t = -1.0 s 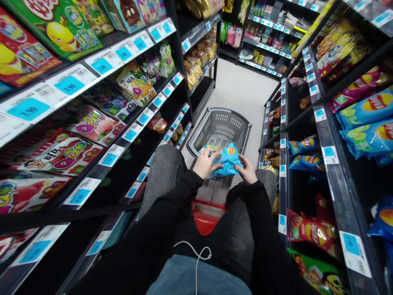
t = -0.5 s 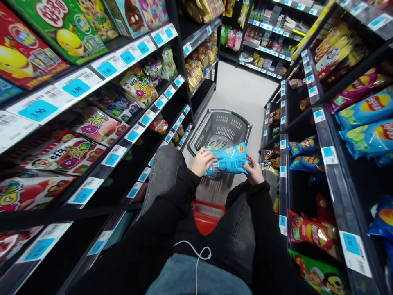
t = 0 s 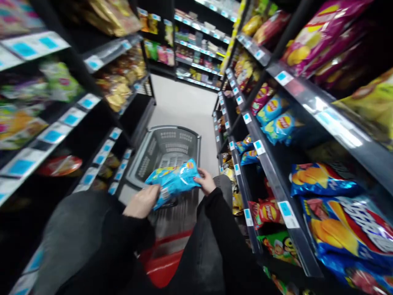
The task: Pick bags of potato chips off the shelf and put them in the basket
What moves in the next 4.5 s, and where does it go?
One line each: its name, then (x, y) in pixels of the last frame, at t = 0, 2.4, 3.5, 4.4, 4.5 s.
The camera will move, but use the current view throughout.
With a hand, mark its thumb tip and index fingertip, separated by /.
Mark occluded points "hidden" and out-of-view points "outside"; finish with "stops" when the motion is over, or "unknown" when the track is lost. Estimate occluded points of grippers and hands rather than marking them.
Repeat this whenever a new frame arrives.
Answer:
blue Lay's chip bag: (175, 181) (190, 182) (185, 181) (186, 178) (187, 176)
left hand: (160, 190)/(162, 189) (176, 195)/(177, 197) (177, 191)/(174, 197) (175, 194)/(170, 198) (178, 192)/(172, 196)
right hand: (192, 176)/(196, 169) (187, 180)/(188, 178) (188, 178)/(189, 176) (193, 177)/(195, 171) (192, 179)/(194, 172)

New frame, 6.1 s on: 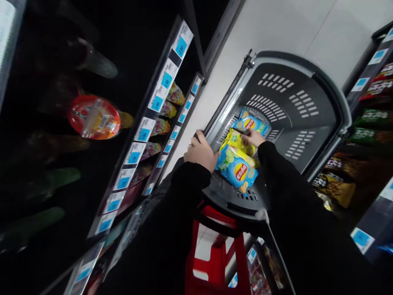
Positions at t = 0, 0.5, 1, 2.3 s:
blue Lay's chip bag: (237, 170) (243, 164) (250, 121) (255, 120)
right hand: (241, 138)/(244, 135) (245, 169)/(247, 153) (245, 133)/(259, 118) (251, 140)/(256, 128)

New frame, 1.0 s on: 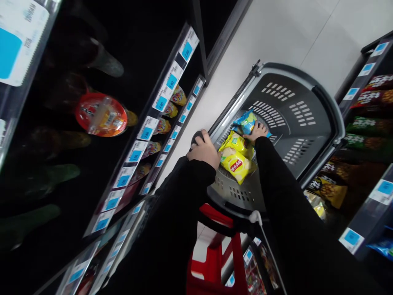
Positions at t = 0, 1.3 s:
right hand: (244, 135)/(258, 121) (249, 142)/(254, 131)

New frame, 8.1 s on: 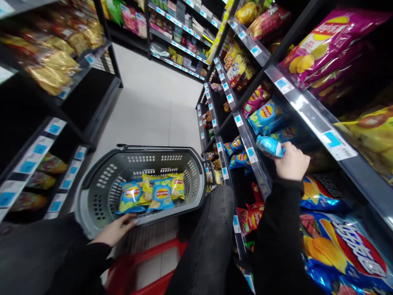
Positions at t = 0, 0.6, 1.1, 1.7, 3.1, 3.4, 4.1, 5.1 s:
blue Lay's chip bag: (271, 147) (154, 213) (149, 205) (151, 207) (154, 254) (164, 233) (165, 217) (171, 210)
right hand: (274, 154)/(278, 147) (173, 204)/(169, 196) (169, 203)/(170, 191) (174, 197)/(173, 200) (163, 219)/(171, 219) unknown

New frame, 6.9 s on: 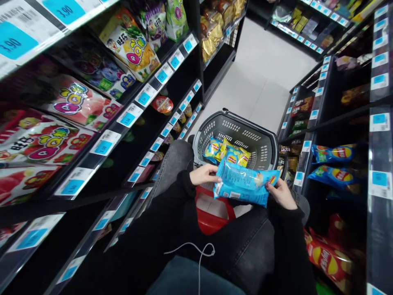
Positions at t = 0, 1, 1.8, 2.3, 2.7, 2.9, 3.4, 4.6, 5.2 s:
blue Lay's chip bag: (232, 157) (232, 157) (232, 157) (232, 157) (232, 157) (232, 157) (232, 157) (229, 153) (239, 144)
blue Lay's chip bag: (244, 183) (227, 138) (229, 138) (226, 135) (223, 133) stops
yellow Lay's chip bag: (223, 151) (223, 151) (220, 138) (212, 125) stops
left hand: (224, 180)/(219, 181) (209, 173)/(210, 171) stops
right hand: (264, 185)/(263, 179) (236, 142)/(238, 142) (218, 150)/(224, 149) (222, 141)/(224, 139) (219, 140)/(221, 140) (218, 144)/(223, 148) unknown

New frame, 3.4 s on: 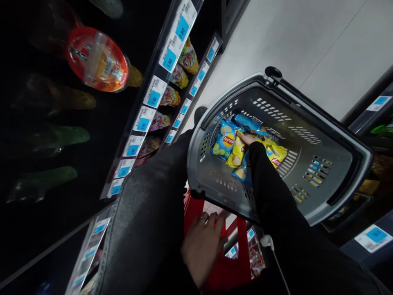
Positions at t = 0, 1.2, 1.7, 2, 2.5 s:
blue Lay's chip bag: (242, 170) (257, 155) (279, 144) (280, 144) (272, 139)

